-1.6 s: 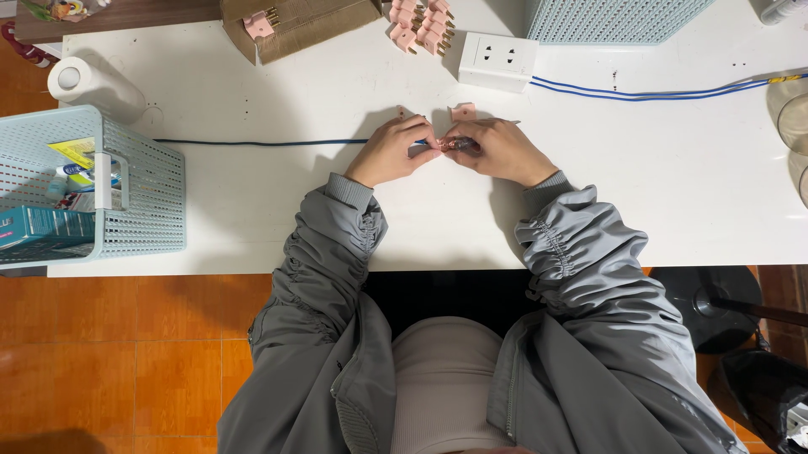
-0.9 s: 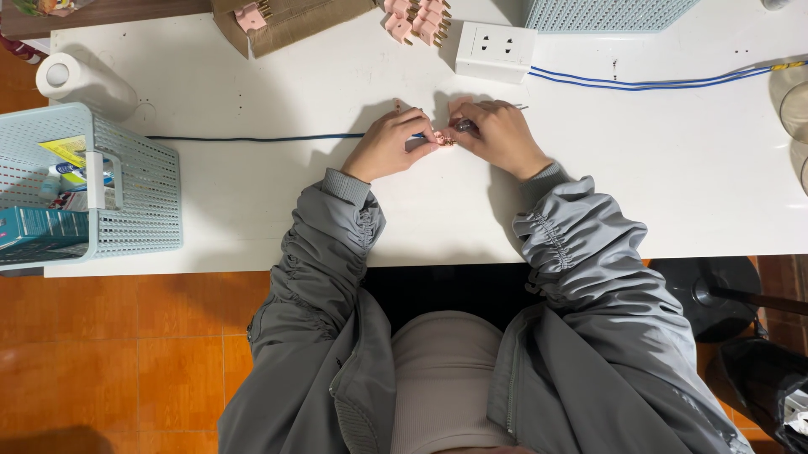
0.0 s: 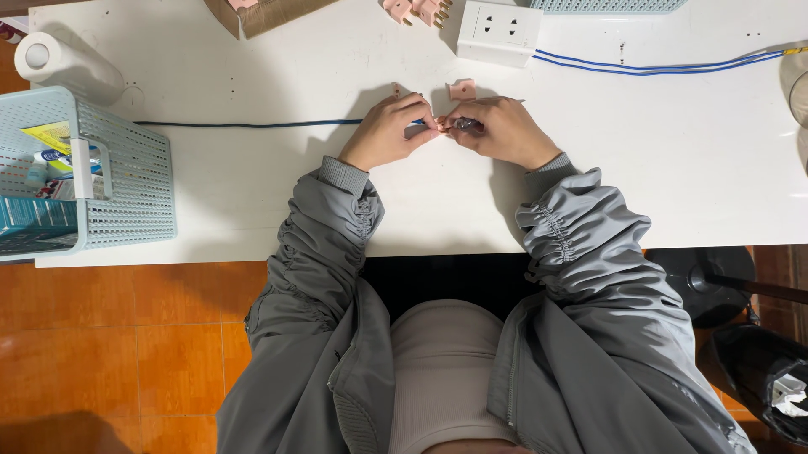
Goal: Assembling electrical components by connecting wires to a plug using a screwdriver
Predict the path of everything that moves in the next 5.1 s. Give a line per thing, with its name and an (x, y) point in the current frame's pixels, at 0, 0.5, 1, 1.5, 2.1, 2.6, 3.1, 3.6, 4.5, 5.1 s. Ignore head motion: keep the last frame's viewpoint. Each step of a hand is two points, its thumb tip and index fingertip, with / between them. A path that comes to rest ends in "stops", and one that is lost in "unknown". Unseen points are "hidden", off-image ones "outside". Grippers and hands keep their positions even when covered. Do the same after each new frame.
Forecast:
clear-handled tester screwdriver: (484, 117) (486, 112) (487, 113) (483, 80) (500, 62) (492, 68) (483, 74) (477, 83) (472, 87) (470, 91)
left hand: (432, 132)/(429, 128) (425, 109)/(428, 103) (395, 99)/(403, 94) (400, 98)/(397, 90) (453, 135)/(453, 121) (451, 132)/(443, 121) (456, 133)/(450, 119) (456, 131)/(449, 119) (457, 130)/(441, 122) (458, 133)/(448, 119)
right hand: (451, 132)/(451, 124) (448, 132)/(456, 114) (453, 131)/(453, 113) (468, 93)/(464, 66) (495, 63)/(496, 38) (482, 75)/(491, 49) (474, 81)/(482, 55) (481, 80)/(485, 54) (479, 81)/(478, 75) (477, 86)/(472, 59)

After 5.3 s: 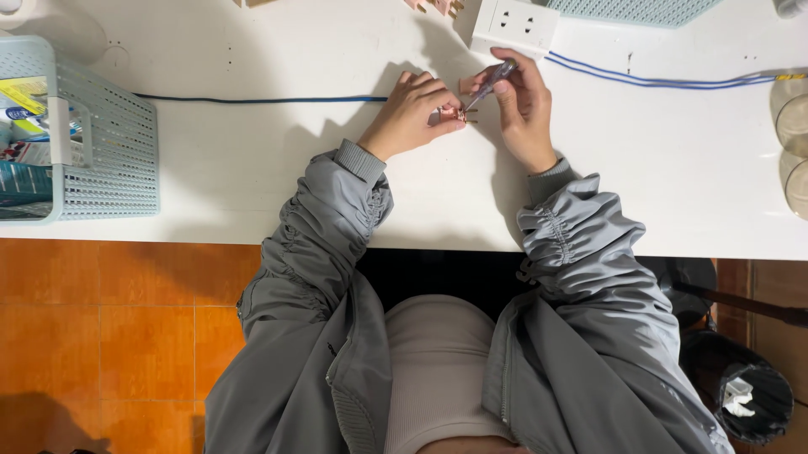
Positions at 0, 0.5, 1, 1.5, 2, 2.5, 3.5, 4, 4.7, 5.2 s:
pink plug cover: (467, 86) (467, 86) (467, 86) (467, 86) (467, 86) (467, 86) (473, 85) (457, 108) (453, 115) (462, 110)
clear-handled tester screwdriver: (489, 84) (488, 88) (487, 87) (478, 93) (477, 94) (481, 90) (518, 90) (501, 101) (494, 107) (503, 105)
left hand: (464, 127)/(455, 113) (464, 126)/(455, 113) (463, 127)/(454, 113) (460, 128)/(449, 114) (459, 127)/(454, 111) (460, 127)/(448, 118) (425, 75)/(422, 81) (431, 88)/(427, 88) (434, 89)/(427, 92) (427, 82)/(422, 77)
right hand: (497, 81)/(495, 52) (499, 82)/(493, 60) (494, 86)/(490, 54) (482, 88)/(479, 65) (467, 100)/(477, 69) (479, 88)/(481, 65) (475, 97)/(491, 62) (464, 119)/(466, 99) (458, 128)/(464, 107) (464, 123)/(472, 105)

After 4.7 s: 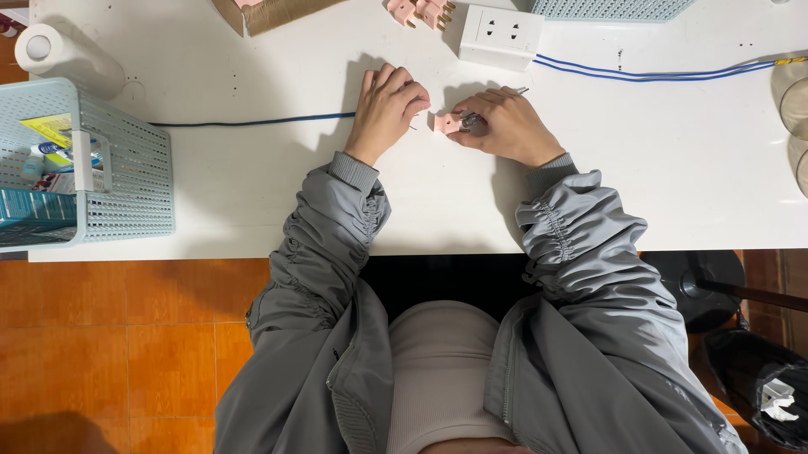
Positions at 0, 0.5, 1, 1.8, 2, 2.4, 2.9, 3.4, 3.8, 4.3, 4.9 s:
pink plug base with brass prongs: (444, 127) (453, 121) (451, 121) (448, 113) (446, 108) (445, 95) (396, 43) (404, 48) (442, 75) (430, 83) (413, 57)
pink plug cover: (447, 122) (456, 117) (455, 118) (450, 109) (448, 106) (446, 91) (398, 45) (405, 50) (441, 81) (432, 86) (414, 59)
clear-handled tester screwdriver: (486, 112) (494, 110) (494, 109) (488, 107) (490, 104) (486, 101) (455, 99) (444, 97) (468, 92) (467, 93) (494, 69)
small dark screw: (421, 99) (421, 99) hidden hidden hidden hidden (415, 103) hidden hidden hidden (414, 59)
left hand: (426, 99)/(420, 102) (419, 93)/(414, 89) (424, 98)/(418, 100) (449, 110)/(447, 102) (444, 103)/(449, 93) (436, 101)/(445, 79) (396, 60)/(396, 42) (400, 62)/(401, 44) (438, 91)/(449, 81) (430, 79)/(443, 76) (401, 64)/(414, 55)
right hand: (452, 135)/(457, 115) (457, 130)/(465, 112) (458, 130)/(466, 110) (446, 126)/(454, 100) (445, 120)/(457, 95) (449, 100)/(455, 84) (429, 106)/(422, 97) (426, 104)/(420, 103) (452, 90)/(442, 81) (442, 82)/(440, 80) (490, 59)/(478, 52)

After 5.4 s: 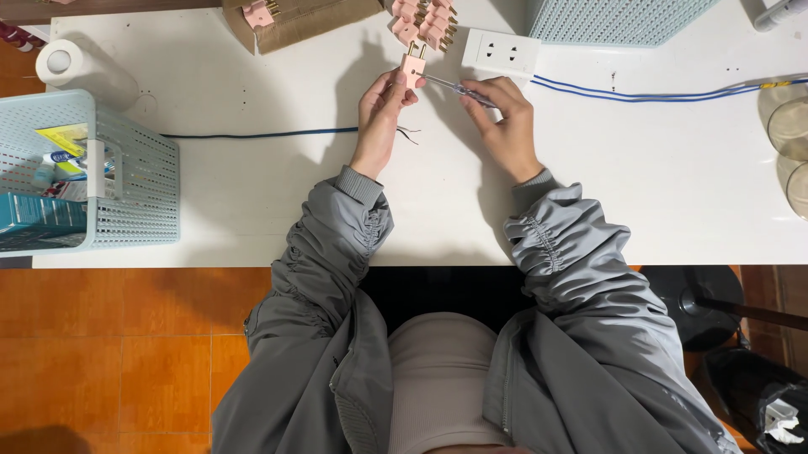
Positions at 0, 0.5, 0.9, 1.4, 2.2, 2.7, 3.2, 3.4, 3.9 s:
pink plug cover: (413, 72) (415, 73) (417, 73) (428, 79) (429, 80) (428, 80) (428, 80) (428, 79) (419, 81)
clear-handled tester screwdriver: (463, 90) (462, 94) (463, 97) (466, 93) (464, 96) (465, 96) (465, 96) (465, 99) (455, 109)
left hand: (401, 76)/(412, 72) (404, 78)/(414, 70) (407, 79)/(416, 72) (422, 90)/(420, 86) (424, 92)/(418, 92) (424, 92)/(417, 92) (424, 93)/(418, 92) (423, 92)/(417, 92) (411, 90)/(410, 90)
right hand: (464, 99)/(463, 84) (462, 99)/(463, 90) (460, 101)/(461, 92) (459, 103)/(472, 88) (465, 99)/(464, 94) (467, 97)/(462, 94) (466, 95)/(462, 92) (461, 103)/(473, 99) (450, 113)/(457, 123)

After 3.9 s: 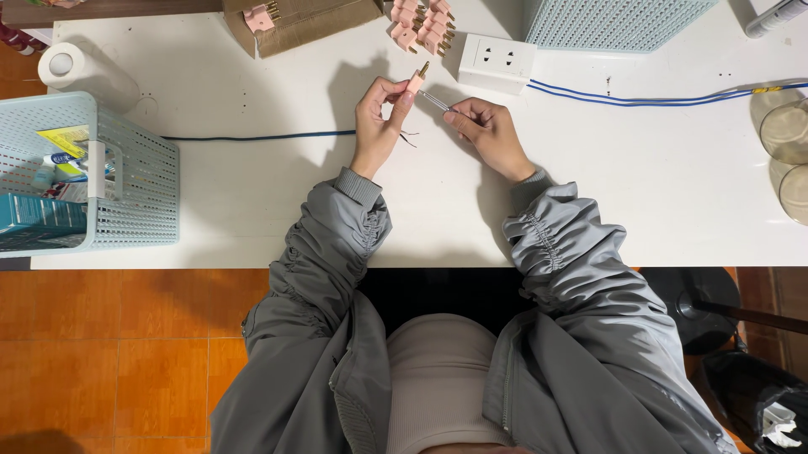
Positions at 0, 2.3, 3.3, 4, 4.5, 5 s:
clear-handled tester screwdriver: (452, 111) hidden (461, 119) stops
left hand: (409, 92)/(408, 92) (355, 78)/(352, 81) (434, 118)/(430, 120) stops
right hand: (447, 115)/(454, 125) outside/(341, 4) (442, 120)/(445, 115) (445, 118)/(449, 122) (449, 114)/(452, 118) (451, 115)/(453, 114)

